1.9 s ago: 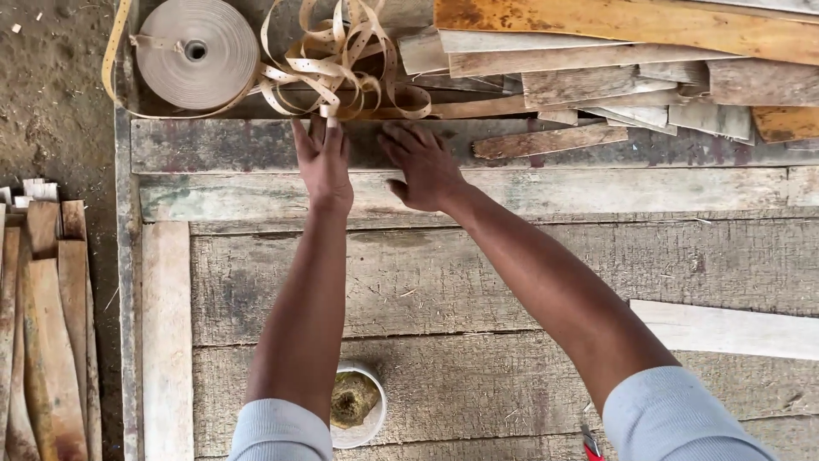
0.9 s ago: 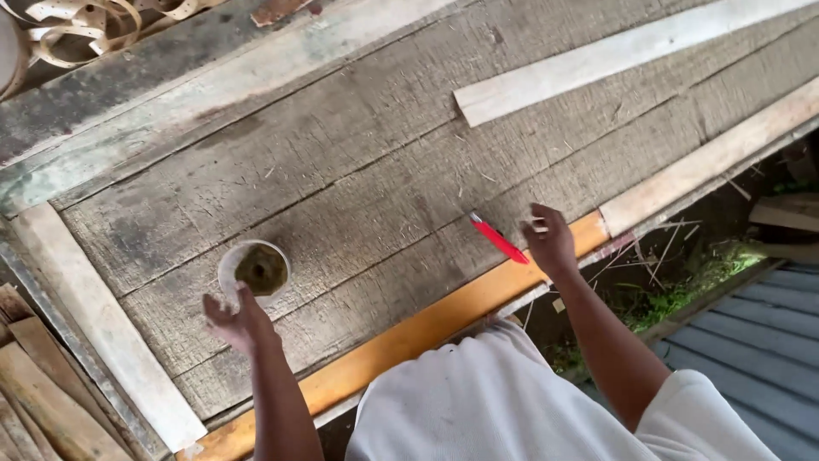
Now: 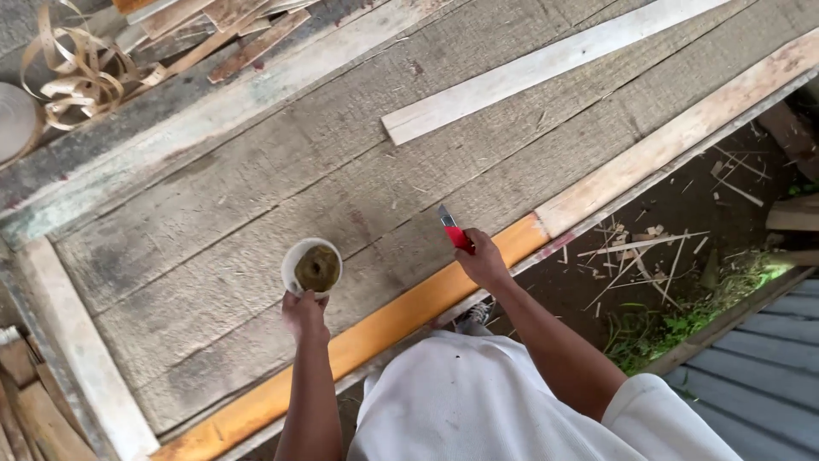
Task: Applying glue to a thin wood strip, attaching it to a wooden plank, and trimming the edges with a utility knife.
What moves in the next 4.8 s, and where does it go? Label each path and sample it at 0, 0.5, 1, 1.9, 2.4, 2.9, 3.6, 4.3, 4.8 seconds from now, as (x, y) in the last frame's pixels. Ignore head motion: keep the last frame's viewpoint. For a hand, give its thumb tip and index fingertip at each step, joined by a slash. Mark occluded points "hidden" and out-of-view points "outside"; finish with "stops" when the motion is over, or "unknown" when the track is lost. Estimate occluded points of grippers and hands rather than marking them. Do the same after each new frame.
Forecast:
white plastic glue cup: (312, 268) (423, 228) (416, 153) (299, 16) (263, 8) (259, 17) stops
red utility knife: (457, 236) (543, 227) (466, 137) (337, 2) (302, 4) (335, 18) (518, 127) (557, 158) (555, 168)
long pale wood strip: (563, 58) (563, 58) (563, 58) (563, 58) (563, 58) (563, 58) (564, 72) (583, 103) (574, 103)
left hand: (309, 291)/(295, 283) (415, 252)/(400, 243) (411, 176)/(393, 166) (288, 28)/(274, 32) (244, 24)/(233, 22) (285, 58)/(274, 55) (433, 163)/(421, 128) (485, 211)/(479, 208) (488, 201)/(497, 221)
right hand: (457, 252)/(460, 237) (531, 239)/(533, 229) (451, 142)/(453, 129) (318, 6)/outside (281, 5)/outside (312, 21)/(319, 12) (498, 118)/(514, 114) (543, 144)/(550, 143) (536, 161)/(553, 155)

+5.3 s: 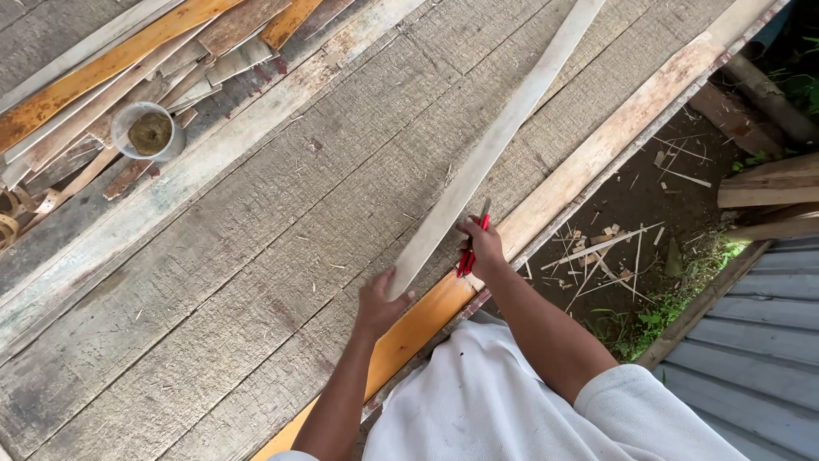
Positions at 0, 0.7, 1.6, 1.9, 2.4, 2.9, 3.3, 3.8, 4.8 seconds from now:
red utility knife: (475, 241) (472, 254) (572, 192) (611, 181) (673, 130) (689, 45) (699, 35) outside outside
long pale wood strip: (496, 138) (493, 154) (628, 79) (654, 57) (686, 14) outside outside outside outside
left hand: (418, 299)/(398, 271) (413, 303)/(387, 267) (523, 223)/(497, 187) (544, 197)/(522, 163) (581, 148)/(559, 115) (589, 131)/(573, 97) (603, 125)/(584, 91) (616, 107)/(597, 74) (613, 98)/(589, 101)
right hand: (465, 222)/(469, 221) (456, 240)/(465, 236) (557, 189)/(559, 179) (599, 180)/(599, 170) (656, 128)/(654, 123) (690, 56)/(676, 33) (708, 41)/(690, 21) outside outside

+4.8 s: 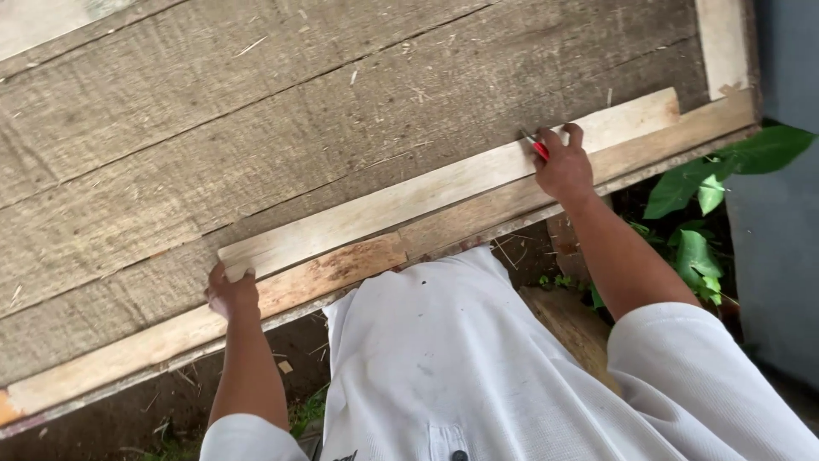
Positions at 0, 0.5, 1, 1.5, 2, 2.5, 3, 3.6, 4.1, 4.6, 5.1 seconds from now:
red utility knife: (539, 149) (556, 141) (583, 128) (619, 127) (628, 126) (633, 131) (572, 147) (563, 145) (563, 148) (537, 151) (416, 221)
long pale wood strip: (450, 183) (460, 179) (485, 167) (487, 169) (505, 168) (495, 173) (505, 169) (500, 171) (503, 172) (510, 174) (485, 180)
left hand: (253, 270)/(221, 266) (267, 272)/(238, 264) (277, 269)/(254, 262) (367, 244)/(329, 205) (377, 240)/(369, 198) (378, 240)/(372, 197) (384, 237)/(371, 202) (381, 239)/(371, 202) (381, 240)/(372, 203) (351, 241)/(329, 211) (285, 284)/(264, 278)
right hand: (535, 158)/(544, 133) (551, 148)/(563, 125) (578, 134)/(595, 112) (617, 136)/(636, 109) (629, 133)/(645, 109) (640, 150)/(650, 111) (569, 154)/(581, 124) (559, 159)/(569, 133) (556, 157)/(565, 128) (530, 163)/(541, 131) (418, 229)/(407, 197)

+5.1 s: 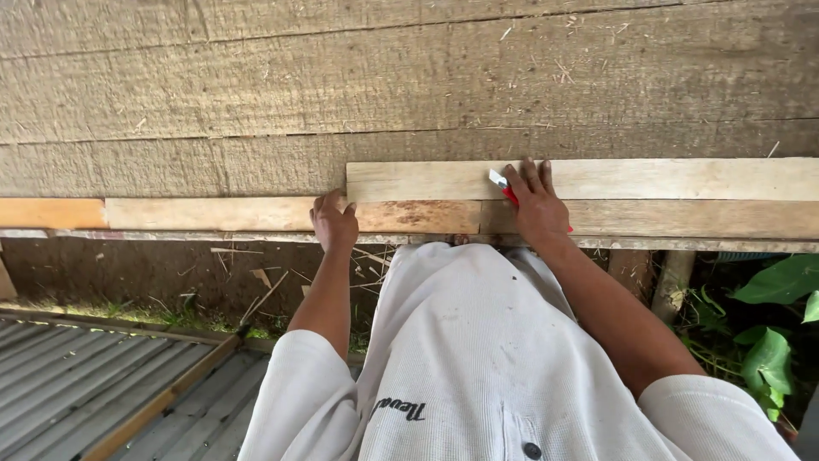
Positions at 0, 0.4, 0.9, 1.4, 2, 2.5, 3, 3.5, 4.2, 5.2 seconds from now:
red utility knife: (508, 192) (508, 190) (507, 185) (509, 187) (517, 184) (516, 183) (512, 180) (513, 182) (442, 197) (406, 205)
long pale wood strip: (595, 178) (586, 178) (590, 177) (580, 179) (589, 178) (570, 179) (571, 175) (589, 178) (576, 177) (538, 175)
left hand: (355, 205)/(340, 192) (357, 205)/(346, 194) (357, 205)/(346, 194) (354, 201)/(349, 193) (361, 209)/(346, 178) (361, 193)/(359, 165) (363, 186)/(391, 167) (367, 180)/(396, 171) (369, 190)/(403, 169) (369, 184)/(406, 165)
right hand: (506, 201)/(509, 166) (503, 200)/(506, 164) (503, 201)/(505, 165) (505, 206)/(505, 167) (513, 204)/(516, 166) (518, 203)/(515, 167) (514, 201)/(515, 166) (510, 202)/(513, 167) (439, 205)/(444, 187) (370, 203)/(370, 197)

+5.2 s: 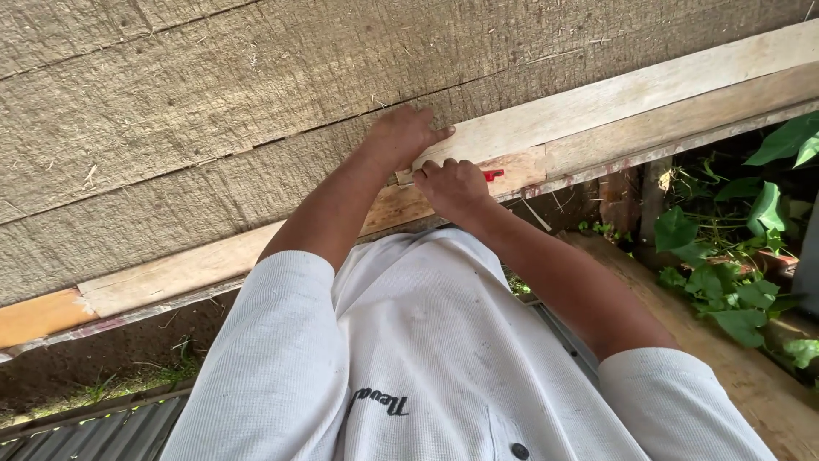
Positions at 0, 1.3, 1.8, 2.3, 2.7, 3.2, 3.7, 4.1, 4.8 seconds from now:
red utility knife: (476, 175) (492, 169) (508, 169) (533, 164) (553, 160) (574, 156) (596, 150) (614, 147) (532, 183)
long pale wood strip: (608, 101) (632, 97) (632, 95) (637, 94) (638, 96) (639, 98) (648, 96) (654, 97) (638, 102)
left hand: (404, 164)/(443, 131) (411, 172)/(453, 137) (406, 173)/(449, 136) (410, 168)/(452, 136) (414, 172)/(455, 137) (413, 179)/(453, 138) stops
right hand: (434, 186)/(429, 179) (456, 182)/(447, 172) (463, 187)/(462, 169) (493, 174)/(489, 166) (512, 171)/(507, 166) (534, 166)/(528, 162) (556, 161)/(548, 157) (576, 154)/(567, 154) (531, 179)/(530, 174)

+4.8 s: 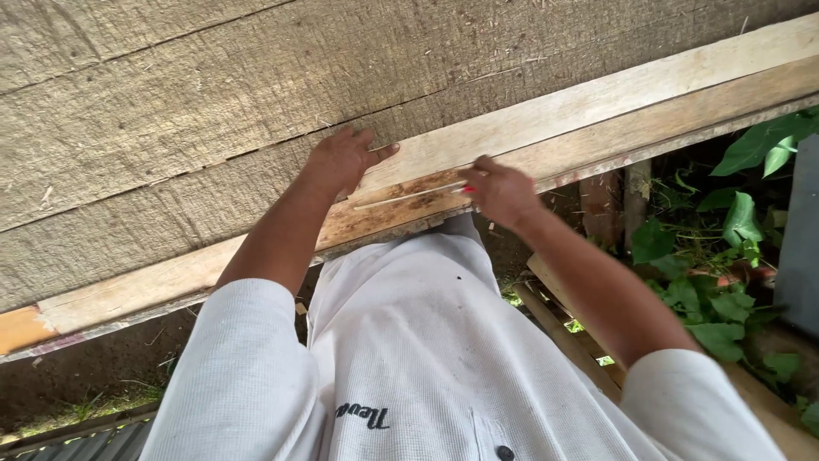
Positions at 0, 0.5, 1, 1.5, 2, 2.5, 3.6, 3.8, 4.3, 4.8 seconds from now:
red utility knife: (471, 190) (458, 198) (449, 186) (478, 141) (477, 166) (482, 123) (509, 98) (552, 79) (716, 161) (720, 161)
long pale wood strip: (573, 106) (556, 110) (556, 111) (556, 116) (552, 108) (572, 102) (600, 88) (633, 75) (636, 72) (626, 74)
thin wood sliver: (409, 196) (401, 207) (411, 187) (447, 125) (452, 113) (452, 102) (469, 82) (503, 50) (724, 126) hidden
left hand: (359, 188)/(396, 147) (367, 189)/(395, 144) (368, 195)/(394, 146) (369, 191)/(395, 144) (365, 183)/(407, 144) (353, 180)/(405, 147) (397, 177)/(400, 141) (450, 159)/(438, 117) (598, 127)/(613, 76) (601, 115)/(608, 60)
right hand: (470, 185)/(469, 180) (441, 198)/(437, 197) (456, 189)/(448, 181) (470, 151)/(474, 128) (449, 160)/(447, 146) (478, 130)/(482, 100) (513, 102)/(517, 96) (553, 88)/(557, 81) (706, 148)/(699, 153) (710, 153)/(714, 158)

